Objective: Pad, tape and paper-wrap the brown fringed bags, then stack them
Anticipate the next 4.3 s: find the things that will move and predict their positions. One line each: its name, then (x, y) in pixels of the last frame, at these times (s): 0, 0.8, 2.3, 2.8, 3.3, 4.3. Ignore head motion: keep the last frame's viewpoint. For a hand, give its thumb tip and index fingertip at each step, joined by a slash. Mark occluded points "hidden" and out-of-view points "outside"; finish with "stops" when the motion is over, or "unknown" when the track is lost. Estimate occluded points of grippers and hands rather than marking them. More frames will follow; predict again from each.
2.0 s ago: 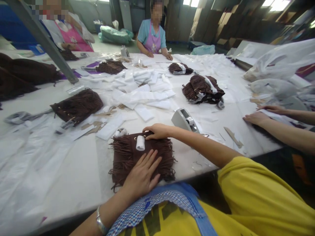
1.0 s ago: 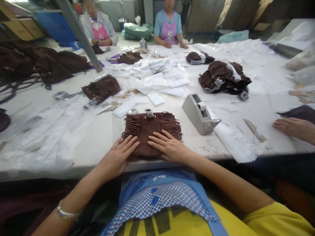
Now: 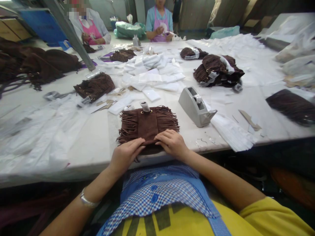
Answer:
white paper strip: hidden hidden hidden (228, 131) (230, 131) (156, 129)
left hand: (143, 147)/(145, 139) (147, 150)/(150, 148) (155, 145)/(162, 134) unknown
right hand: (156, 142)/(155, 140) (149, 129)/(146, 120) (225, 113)/(224, 110) (217, 118)/(220, 118) (221, 116)/(222, 113) unknown

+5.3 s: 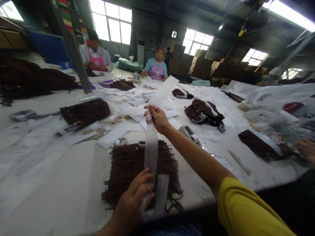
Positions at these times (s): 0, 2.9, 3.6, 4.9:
brown fringed bag: (140, 174) (142, 167) (142, 160) (141, 163)
white paper strip: (152, 144) (138, 168) (146, 155) (148, 164)
left hand: (148, 191)/(150, 193) (149, 197)/(153, 182) (153, 175)/(155, 161) (147, 186)/(152, 175)

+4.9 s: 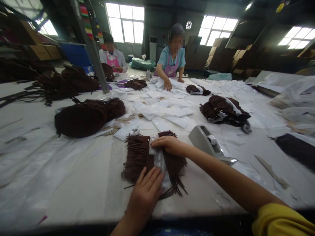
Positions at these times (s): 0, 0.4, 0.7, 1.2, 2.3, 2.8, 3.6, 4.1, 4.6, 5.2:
white paper strip: (160, 163) (157, 162) (155, 163) (157, 161) (159, 168) (161, 178) (164, 186) (161, 168) (158, 163) (159, 167)
left hand: (160, 185)/(165, 174) (153, 190)/(161, 180) (150, 191)/(158, 181) (154, 198)/(164, 185) (156, 191)/(161, 180) (157, 191)/(161, 181) (157, 192)/(164, 182) (156, 195)/(160, 181) (159, 183)/(161, 172) (162, 174)/(165, 157)
right hand: (166, 146)/(151, 149) (164, 145)/(151, 141) (161, 147)/(152, 148) (169, 156)/(158, 156) (179, 221)/(165, 212) outside outside (161, 155)/(156, 156) (154, 149)/(157, 150) (153, 146)/(156, 140)

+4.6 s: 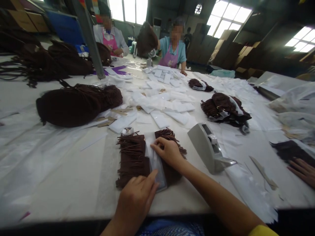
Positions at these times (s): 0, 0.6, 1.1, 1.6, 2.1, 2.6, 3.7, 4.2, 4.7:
piece of clear tape: hidden hidden hidden hidden (234, 156) (234, 172) (148, 139) hidden hidden
left hand: (156, 183)/(158, 171) (159, 172)/(163, 155) (156, 175)/(157, 150) (157, 173)/(158, 152) (157, 173)/(157, 151) (157, 174)/(157, 152) (156, 178)/(159, 154) (156, 176)/(159, 153) (148, 161)/(142, 142)
right hand: (152, 146)/(155, 147) (151, 142)/(154, 135) (160, 138)/(158, 125) (228, 151)/(221, 154) (255, 164)/(244, 163) (236, 173)/(234, 176) (148, 142)/(148, 135) (147, 129)/(145, 130) (165, 165)/(160, 156)

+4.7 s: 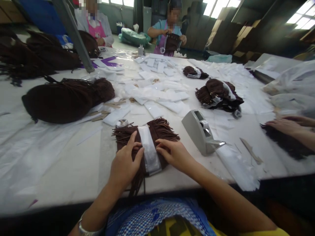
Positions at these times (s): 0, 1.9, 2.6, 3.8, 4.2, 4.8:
brown fringed bag: (147, 148) (151, 154) (151, 154) (146, 157) stops
white paper strip: (149, 149) (151, 154) (151, 154) (150, 158) stops
right hand: (158, 150)/(154, 143) (160, 160)/(156, 158) (160, 159)/(156, 158) (169, 164)/(163, 160) (166, 135)/(154, 132) (166, 129)/(168, 128)

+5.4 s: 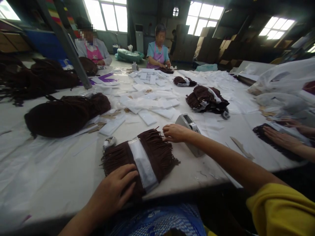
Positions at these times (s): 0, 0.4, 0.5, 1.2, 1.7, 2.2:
left hand: (131, 184)/(138, 176) (128, 198)/(139, 192) (110, 201)/(120, 196) (111, 181)/(123, 172) (93, 180)/(105, 175) (91, 181)/(99, 174)
right hand: (163, 141)/(165, 139) (165, 170)/(162, 166) (177, 156)/(173, 156) (162, 180)/(157, 179) (162, 178)/(156, 178) (169, 169)/(165, 167)

